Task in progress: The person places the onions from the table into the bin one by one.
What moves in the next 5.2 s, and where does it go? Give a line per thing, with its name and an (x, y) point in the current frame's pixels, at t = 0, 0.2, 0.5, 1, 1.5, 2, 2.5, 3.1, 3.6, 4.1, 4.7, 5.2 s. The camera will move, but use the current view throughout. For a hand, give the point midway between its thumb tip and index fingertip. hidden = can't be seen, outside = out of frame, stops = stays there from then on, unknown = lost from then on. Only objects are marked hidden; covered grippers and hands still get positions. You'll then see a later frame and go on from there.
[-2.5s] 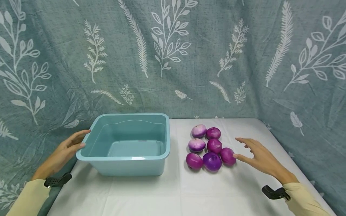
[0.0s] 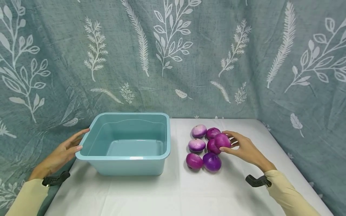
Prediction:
magenta onion: (223, 142) (218, 139) (212, 135) (195, 132) (179, 131) (171, 129) (158, 137) hidden hidden hidden hidden hidden
right hand: (223, 139) (220, 136) (213, 133) (197, 131) (181, 129) (174, 128) (166, 132) (197, 137) (214, 153) (214, 160) (216, 160) (217, 154)

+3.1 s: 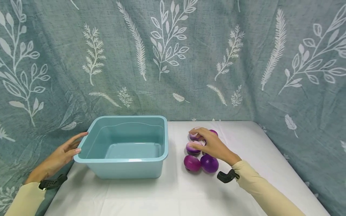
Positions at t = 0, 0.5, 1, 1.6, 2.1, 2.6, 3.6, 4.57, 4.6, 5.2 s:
dark purple onion with a pale side: (209, 163) (209, 163) (209, 163) (210, 163) (211, 158) (203, 146) (174, 130) (155, 135) (155, 136) (137, 155)
right hand: (193, 139) (211, 154) (212, 161) (213, 161) (214, 156) (206, 145) (178, 130) (161, 135) (161, 136) (185, 133)

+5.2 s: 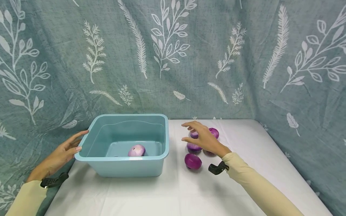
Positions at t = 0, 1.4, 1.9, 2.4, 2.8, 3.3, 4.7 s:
magenta onion: (214, 133) (213, 133) (213, 133) (216, 131) (212, 128) (200, 126) (164, 128)
right hand: (186, 132) (215, 129) (216, 131) (218, 129) (214, 126) (203, 124) (169, 126)

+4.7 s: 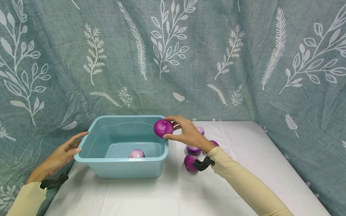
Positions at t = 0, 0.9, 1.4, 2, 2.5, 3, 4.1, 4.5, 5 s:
magenta onion: (163, 128) (156, 148) stops
magenta onion: (214, 145) (214, 145) (214, 145) (214, 145) (212, 149) (213, 149) (215, 146) (211, 141) (202, 136)
right hand: (168, 128) (168, 134) (200, 136) (217, 145) (217, 147) (216, 146) (217, 144) (214, 139) (205, 135)

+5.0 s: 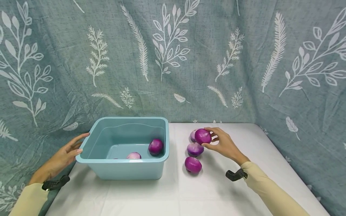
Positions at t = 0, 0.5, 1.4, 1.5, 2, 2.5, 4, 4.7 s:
magenta onion: (203, 137) (193, 134) (175, 127) (174, 126) (165, 130) (137, 157) stops
right hand: (206, 136) (196, 133) (178, 127) (177, 126) (169, 130) (169, 132) (201, 132) (202, 132)

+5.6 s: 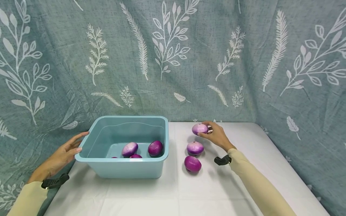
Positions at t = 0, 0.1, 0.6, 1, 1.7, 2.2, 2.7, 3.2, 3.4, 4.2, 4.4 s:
pale purple and white onion: (200, 130) (199, 129) (192, 128) (184, 127) (171, 126) (162, 130) (154, 155) stops
right hand: (203, 128) (202, 128) (196, 127) (189, 127) (177, 126) (167, 130) (175, 131) (197, 135) (200, 138) (200, 145) (200, 145)

